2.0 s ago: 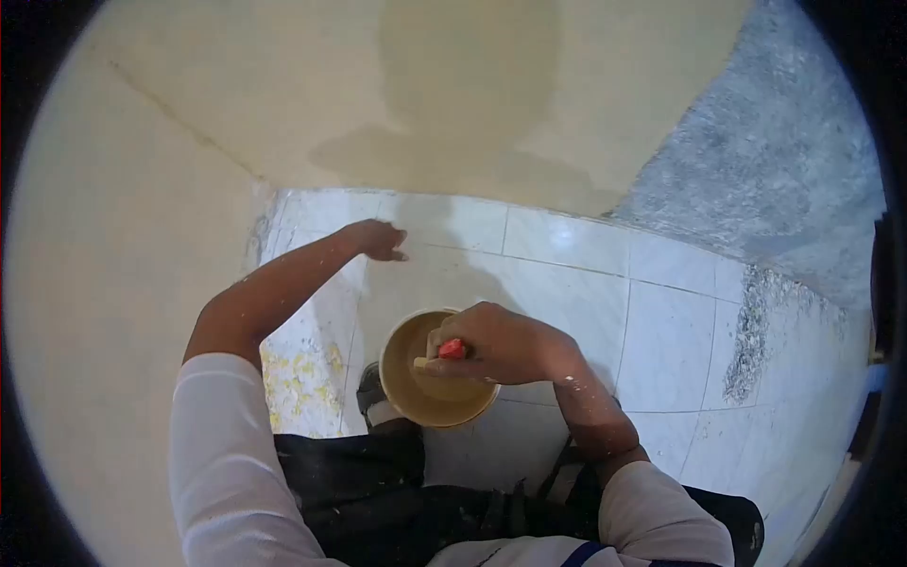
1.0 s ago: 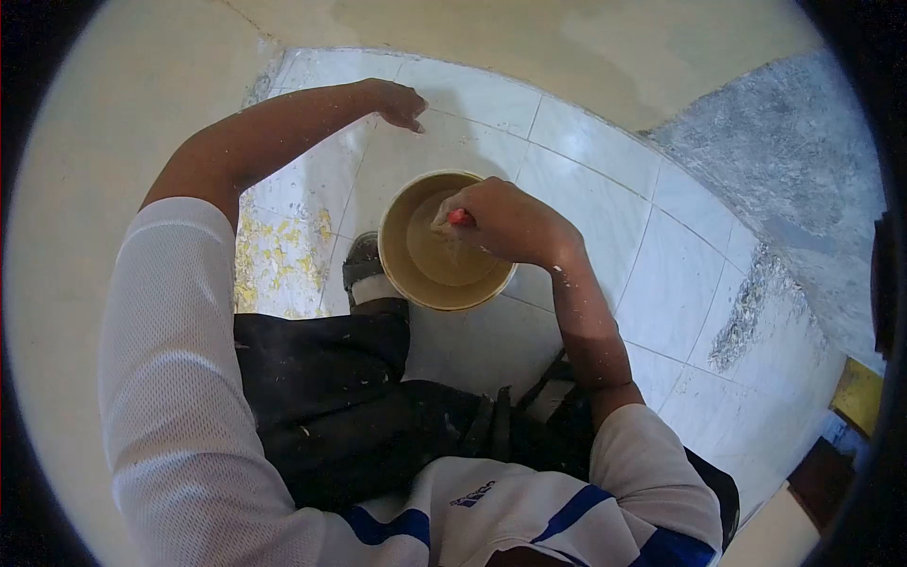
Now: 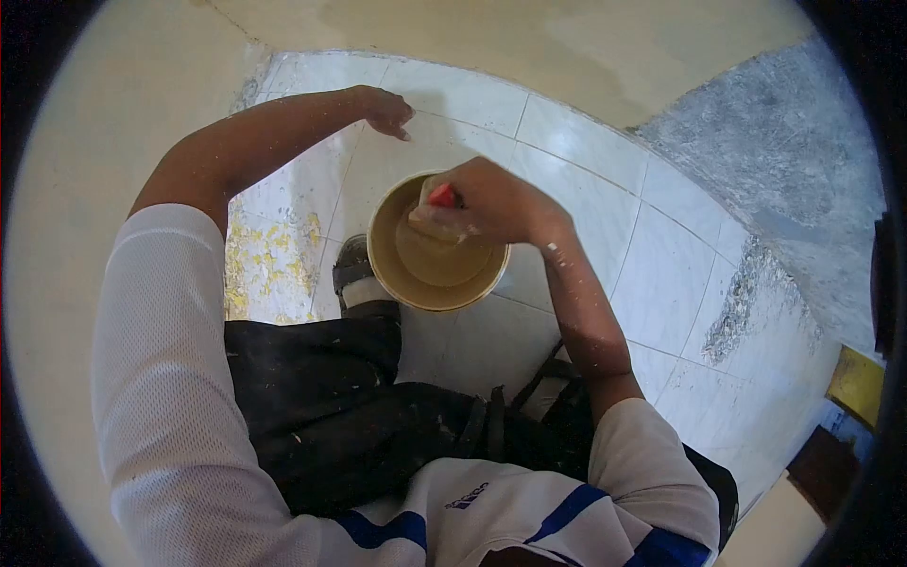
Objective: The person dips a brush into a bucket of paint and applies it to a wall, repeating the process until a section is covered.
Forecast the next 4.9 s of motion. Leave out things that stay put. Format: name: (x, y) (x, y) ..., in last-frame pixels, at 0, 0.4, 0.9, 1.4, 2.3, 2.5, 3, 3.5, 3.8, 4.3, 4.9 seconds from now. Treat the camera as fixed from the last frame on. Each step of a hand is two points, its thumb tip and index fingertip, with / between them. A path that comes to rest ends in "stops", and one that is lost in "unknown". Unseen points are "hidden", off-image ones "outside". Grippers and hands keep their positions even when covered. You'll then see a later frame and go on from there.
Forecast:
paint brush with red-tipped handle: (438, 214) (460, 220) (459, 230) (458, 240) (506, 252) (491, 258) (565, 209) hidden hidden hidden hidden
left hand: (408, 143)/(395, 124) (414, 144)/(399, 124) (405, 146)/(396, 126) (405, 162)/(401, 138) (435, 160)/(426, 139) (445, 160)/(438, 140) (439, 157)/(437, 138) (461, 163)/(453, 138) (467, 172)/(460, 146) (457, 170)/(452, 146) (464, 174)/(460, 149)
right hand: (434, 214)/(443, 210) (449, 218)/(467, 211) (450, 240)/(454, 223) (458, 254)/(463, 249) (489, 263)/(501, 257) (480, 271)/(494, 267) (596, 196)/(584, 197) unknown

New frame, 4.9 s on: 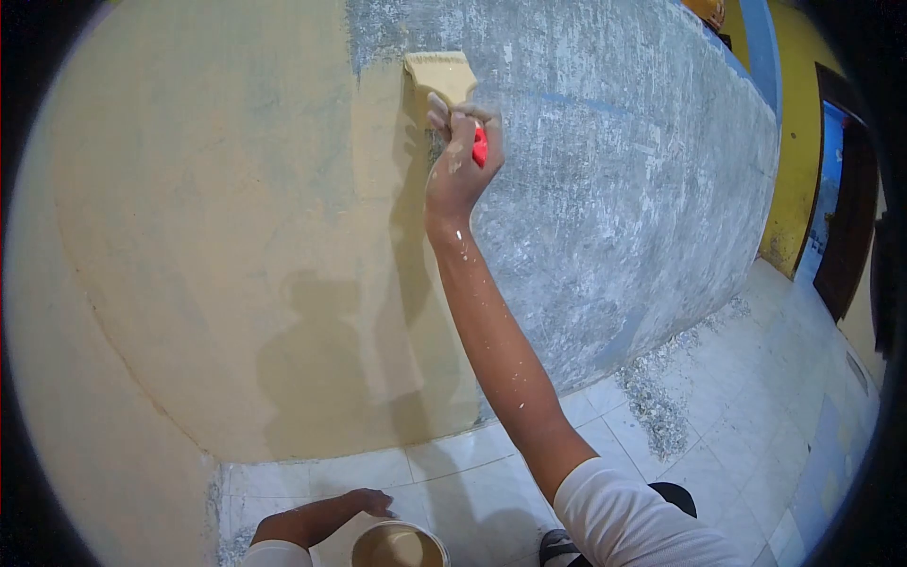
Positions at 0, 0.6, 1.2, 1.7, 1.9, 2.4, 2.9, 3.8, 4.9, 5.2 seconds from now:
paint brush with red-tipped handle: (452, 96) (457, 240) (471, 174) (447, 219) (416, 104) (411, 249) (411, 166) (405, 311) (542, 145) (538, 88)
right hand: (465, 113)/(456, 109) (466, 267)/(462, 262) (487, 197)/(479, 194) (459, 251)/(454, 244) (429, 119)/(418, 122) (421, 270)/(411, 268) (419, 190)/(412, 191) (410, 341)/(406, 340) (551, 178)/(549, 167) (546, 115)/(537, 101)

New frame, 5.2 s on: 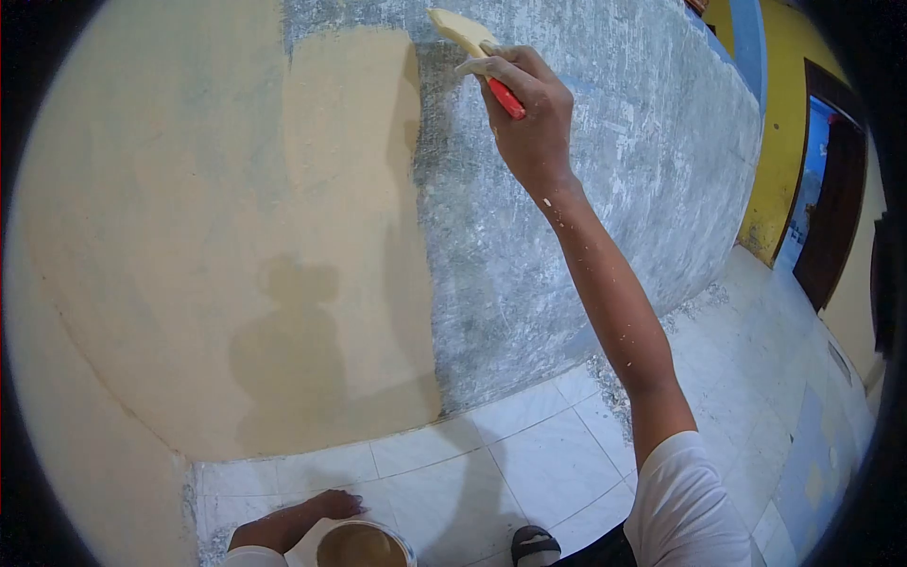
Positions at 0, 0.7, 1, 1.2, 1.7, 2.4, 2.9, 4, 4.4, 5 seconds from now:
paint brush with red-tipped handle: (476, 51) (464, 57) (457, 148) (469, 133) (461, 213) (465, 240) (451, 274) (470, 236) (466, 233) (483, 88)
right hand: (487, 82)/(474, 65) (484, 80)/(471, 65) (478, 171)/(464, 174) (490, 159)/(478, 155) (483, 233)/(473, 234) (484, 258)/(475, 255) (475, 294)/(467, 295) (489, 269)/(474, 257) (486, 266)/(474, 258) (495, 114)/(486, 101)

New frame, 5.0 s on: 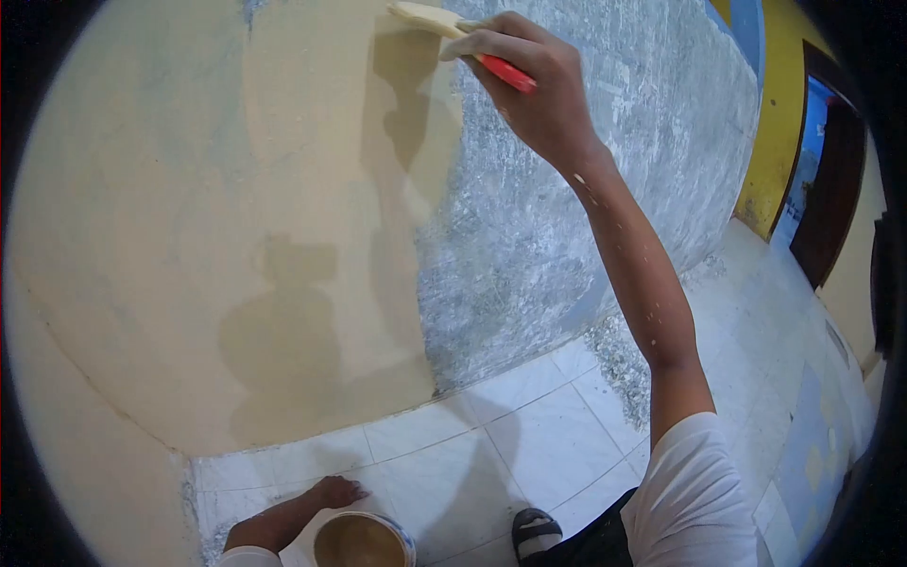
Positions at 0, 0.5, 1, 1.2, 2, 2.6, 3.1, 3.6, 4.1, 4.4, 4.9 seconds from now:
paint brush with red-tipped handle: (458, 33) (447, 304) (456, 219) (462, 129) (447, 280) (438, 331) (465, 207) (453, 330) (414, 415) (336, 513) (354, 561)
right hand: (474, 61)/(461, 47) (469, 335)/(455, 329) (473, 232)/(464, 227) (477, 158)/(466, 148) (467, 291)/(457, 287) (459, 352)/(441, 346) (486, 224)/(473, 217) (472, 360)/(462, 352) (429, 422)/(420, 417) (352, 517)/(340, 516) (358, 566)/(364, 563)

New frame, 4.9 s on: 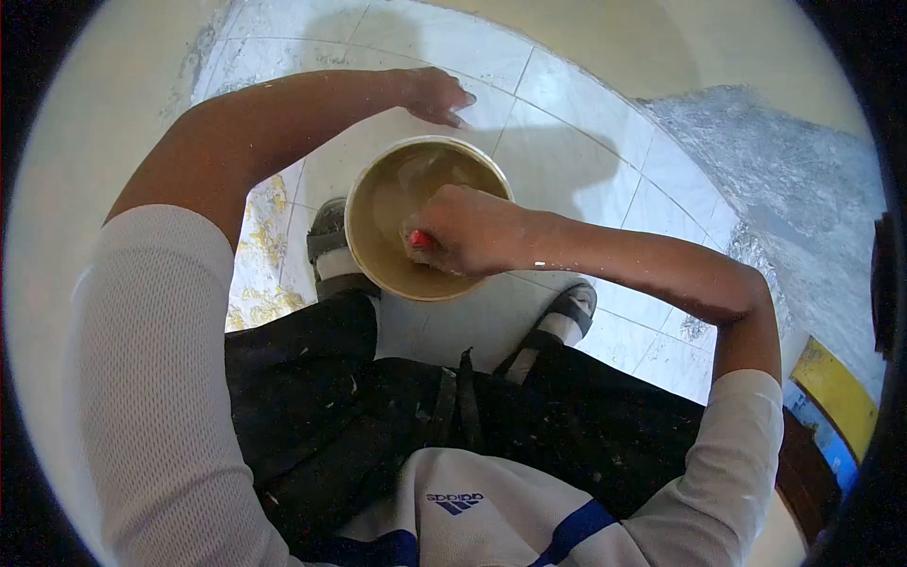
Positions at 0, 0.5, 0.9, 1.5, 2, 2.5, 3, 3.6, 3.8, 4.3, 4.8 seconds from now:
paint brush with red-tipped handle: (418, 235) (424, 236) (422, 230) (445, 189) (707, 88) (663, 173) (659, 151) (689, 146) (712, 152) (782, 169) (797, 172)
left hand: (465, 129)/(453, 105) (465, 129)/(454, 106) (461, 131)/(453, 107) (457, 133)/(454, 119) (484, 125)/(471, 107) (492, 123)/(469, 108) stops
right hand: (420, 252)/(430, 247) (416, 241)/(434, 229) (407, 230)/(427, 217) (444, 167)/(446, 172) (735, 132)/(727, 113) (667, 195)/(666, 186) (658, 165)/(658, 158) (691, 160)/(691, 153) (714, 168)/(715, 160) (783, 200)/(779, 185) (784, 210)/(788, 194)

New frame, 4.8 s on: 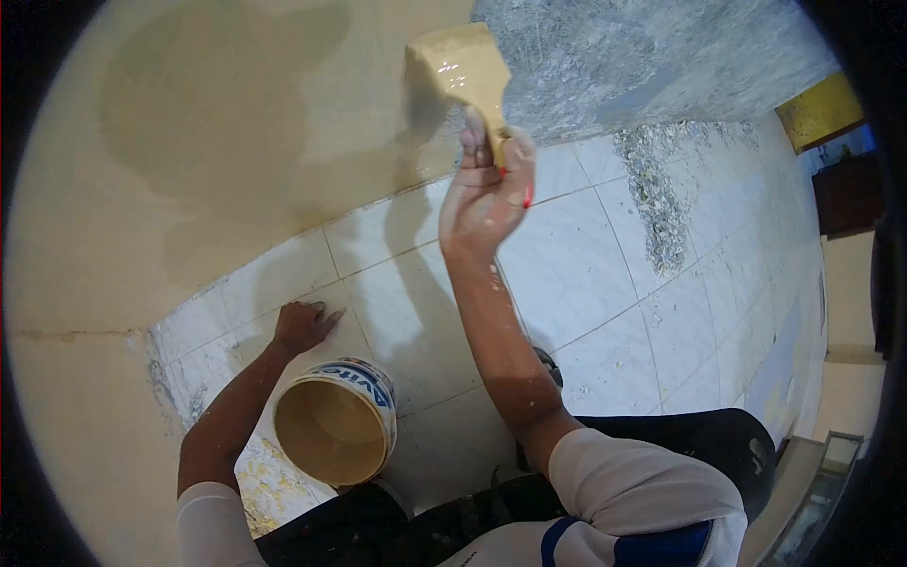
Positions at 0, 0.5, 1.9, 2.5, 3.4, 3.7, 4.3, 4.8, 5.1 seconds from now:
paint brush with red-tipped handle: (485, 101) (453, 172) (459, 130) (455, 157) (453, 201) (444, 203) hidden hidden (431, 184)
right hand: (520, 148)/(509, 128) (468, 195)/(462, 183) (478, 162)/(472, 149) (475, 164)/(466, 158) (465, 207)/(461, 206) (457, 206)/(452, 203) unknown

